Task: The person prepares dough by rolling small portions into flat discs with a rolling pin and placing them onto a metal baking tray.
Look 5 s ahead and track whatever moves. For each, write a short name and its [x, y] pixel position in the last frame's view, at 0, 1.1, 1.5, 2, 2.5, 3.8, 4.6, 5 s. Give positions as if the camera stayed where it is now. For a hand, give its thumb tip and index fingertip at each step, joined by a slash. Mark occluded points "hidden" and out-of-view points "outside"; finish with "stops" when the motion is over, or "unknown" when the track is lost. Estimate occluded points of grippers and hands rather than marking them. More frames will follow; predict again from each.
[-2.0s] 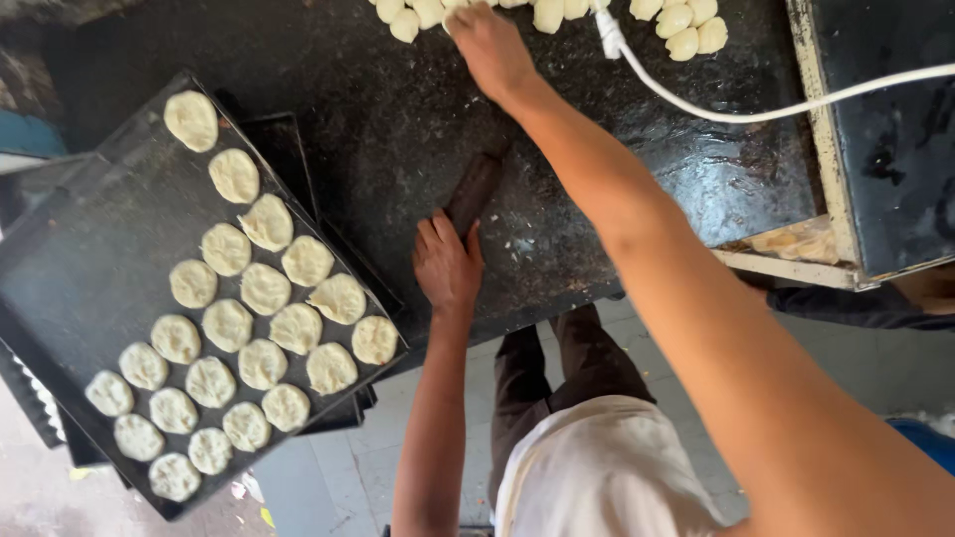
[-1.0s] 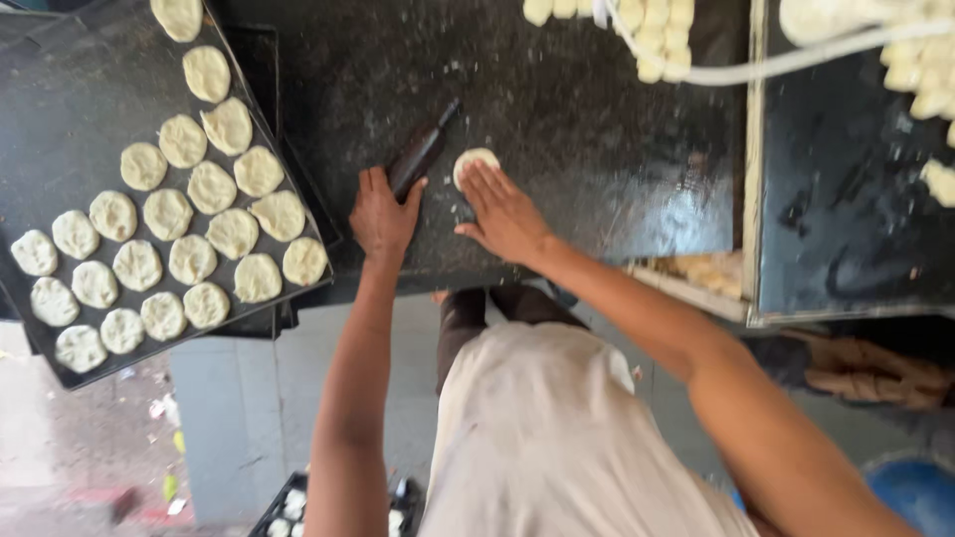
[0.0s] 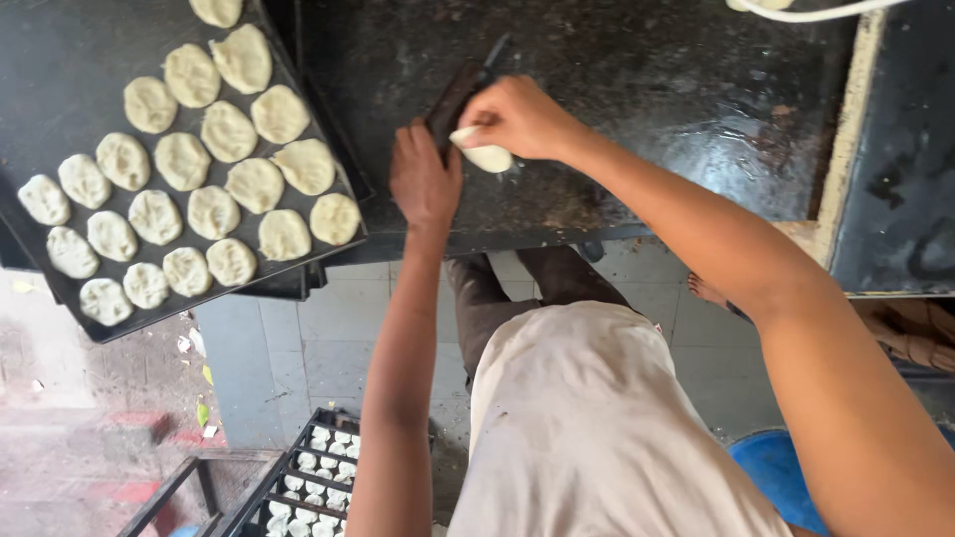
dark wooden rolling pin: [455, 104] [463, 79] [464, 84] [455, 82] [479, 82] [466, 113] [441, 122] [428, 112]
pale dough piece: [483, 149] [175, 32] stops
pale dough piece: hidden hidden [537, 32] [514, 55] [530, 108] outside outside outside
left hand: [458, 139]/[425, 125] [466, 118]/[426, 106] [468, 113]/[427, 105] [465, 109]/[424, 108] [483, 117]/[442, 108] [449, 168]/[427, 151] [446, 153]/[405, 139] [438, 145]/[395, 139]

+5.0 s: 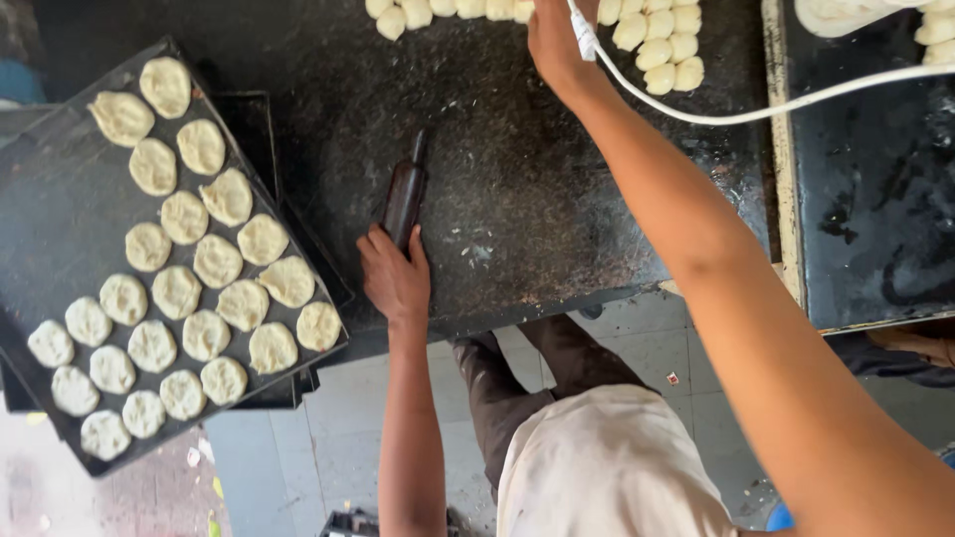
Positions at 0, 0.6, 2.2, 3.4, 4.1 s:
dark wooden rolling pin: [404, 200] [397, 194] [397, 222] [416, 194] [414, 192]
pale dough piece: hidden [427, 142] [324, 245] [133, 204] [133, 204]
pale dough piece: hidden hidden hidden [521, 20] [472, 188]
right hand: [533, 9]/outside [449, 167]/[425, 158] [299, 243]/[291, 232] [528, 39]/[531, 34] [474, 219]/[458, 170]

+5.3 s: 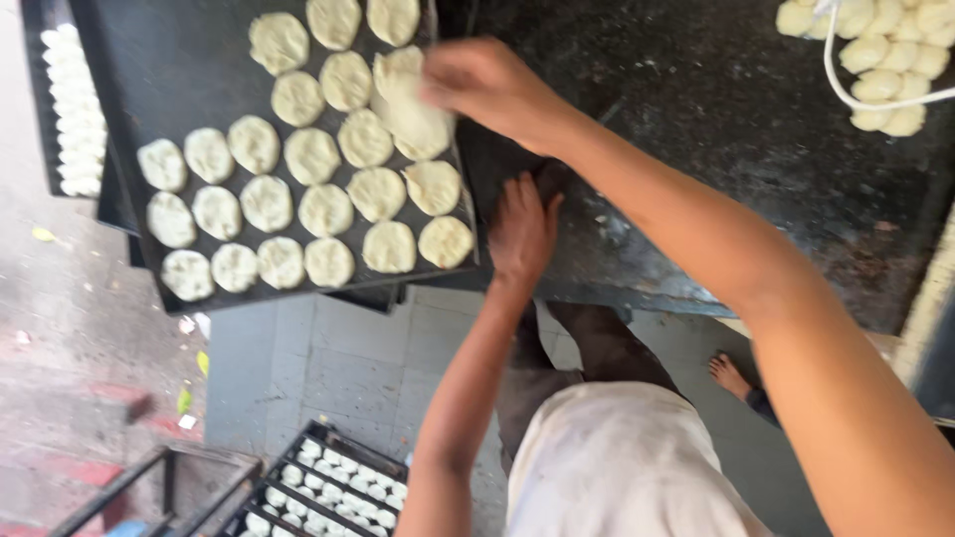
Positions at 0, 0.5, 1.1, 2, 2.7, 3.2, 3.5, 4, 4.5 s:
dark wooden rolling pin: [551, 179] [571, 158] [560, 161] [568, 158] [605, 201] [550, 168] [578, 169] stops
pale dough piece: [413, 113] [266, 5] stops
pale dough piece: hidden hidden outside [639, 179] [630, 172] [459, 214] [221, 91] [244, 108] [244, 108]
left hand: [559, 198]/[526, 177] [546, 210]/[524, 192] [561, 195]/[525, 181] [573, 190]/[536, 173] [594, 224]/[561, 194] [546, 203]/[523, 179] [562, 205]/[534, 175] [562, 204]/[532, 182] [570, 197]/[536, 181]
right hand: [431, 103]/[422, 89] [428, 73]/[409, 54] [708, 28]/[704, 26] [600, 238]/[618, 175] [663, 158]/[674, 124] [459, 200]/[453, 187] [247, 91]/[216, 100] [639, 67]/[625, 55] unknown

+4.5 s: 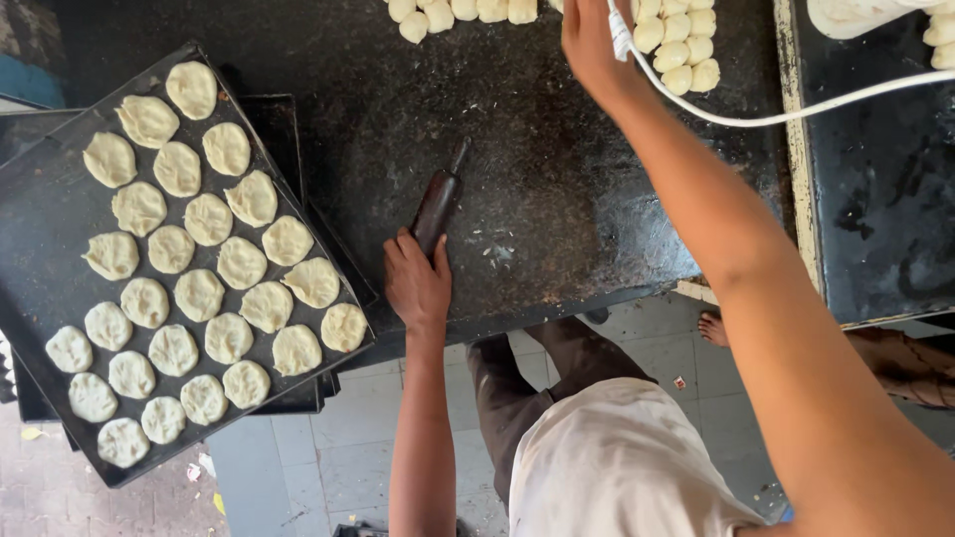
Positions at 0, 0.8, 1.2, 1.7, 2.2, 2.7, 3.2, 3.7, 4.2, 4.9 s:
dark wooden rolling pin: [436, 209] [433, 204] [440, 198] [484, 224] [437, 204] [463, 194] [446, 212] [440, 195] [444, 198] [468, 191]
pale dough piece: hidden [479, 191] [502, 192] [489, 198] [448, 251] [60, 296] [92, 283] stops
pale dough piece: hidden [499, 64] [499, 64] [499, 64] [499, 64] [499, 64] [499, 64] [504, 172] [499, 192] [494, 201]
left hand: [442, 236]/[406, 232] [442, 233]/[404, 233] [451, 225]/[414, 227] [484, 243]/[439, 220] [442, 251]/[411, 234] [463, 241]/[433, 218] [451, 245]/[417, 228] [449, 228]/[412, 222] [451, 228]/[412, 224] [462, 202]/[419, 205]

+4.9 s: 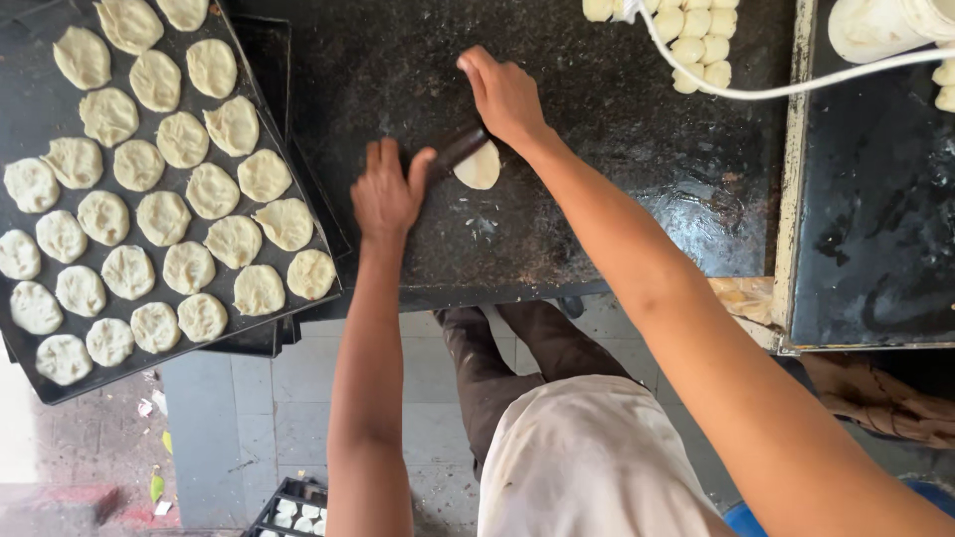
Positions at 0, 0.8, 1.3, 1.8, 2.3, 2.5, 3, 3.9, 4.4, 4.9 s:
dark wooden rolling pin: [452, 152] [461, 157] [466, 160] [417, 174] [408, 165] [410, 165] [411, 168] [455, 200] [395, 168] [437, 166]
pale dough piece: [477, 166] [364, 205] [19, 207] [6, 205] stops
pale dough piece: hidden hidden hidden hidden [486, 96] [482, 145] [461, 174] [464, 172] [406, 219] [8, 128]
left hand: [444, 161]/[400, 159] [424, 204]/[395, 187] [432, 207]/[412, 192] [417, 208]/[388, 206] [418, 196]/[382, 196] [420, 197]/[388, 200] [418, 203]/[385, 197] [453, 223]/[415, 190] [399, 210]/[370, 194] [435, 216]/[412, 196]
right hand: [472, 80]/[468, 74] [329, 206]/[331, 196] outside [459, 21]/[464, 4] [505, 104]/[498, 77] [486, 161]/[488, 121] [462, 208]/[452, 147] [485, 141]/[480, 126] [392, 207]/[392, 197] outside/[3, 130]

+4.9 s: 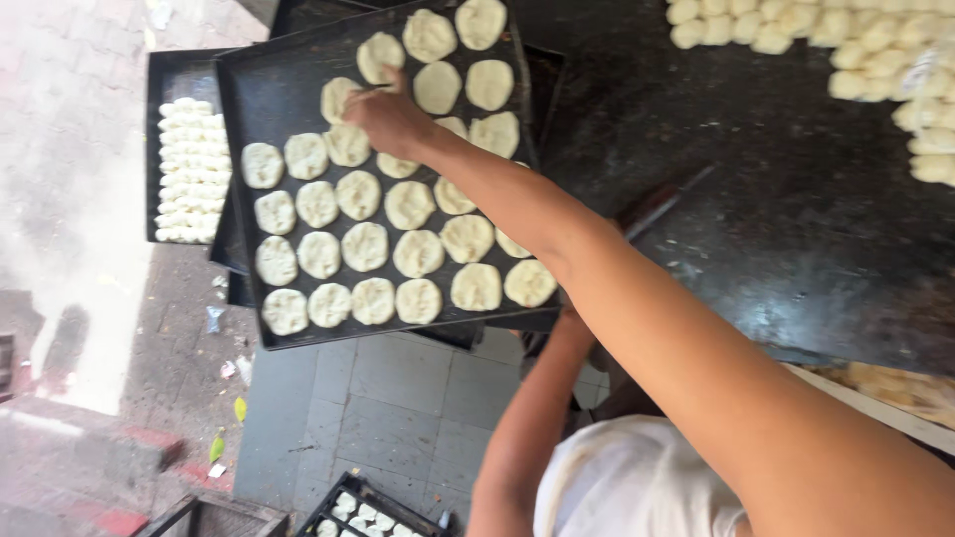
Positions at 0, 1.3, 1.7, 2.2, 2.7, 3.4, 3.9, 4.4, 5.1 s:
dark wooden rolling pin: [648, 210] [644, 207] [635, 203] [640, 203] [666, 221] [623, 221] [684, 210] [654, 227] [643, 203]
pale dough piece: hidden [730, 143] [701, 162] [712, 217] [688, 242] [589, 214] [347, 41] [360, 63] [360, 63]
left hand: [629, 256]/[611, 232] [636, 240]/[609, 219] [631, 236]/[601, 215] [642, 227]/[605, 212] [664, 244]/[626, 211] [627, 241]/[597, 225] [640, 257]/[622, 236] [642, 259]/[613, 231] [641, 233]/[607, 218]
right hand: [335, 100]/[333, 101] [743, 155]/[751, 123] [712, 181]/[704, 155] [677, 263]/[700, 210] [707, 172]/[708, 164] [592, 205]/[585, 194] [348, 49]/[341, 41] [706, 90]/[709, 76] [719, 202]/[739, 165]

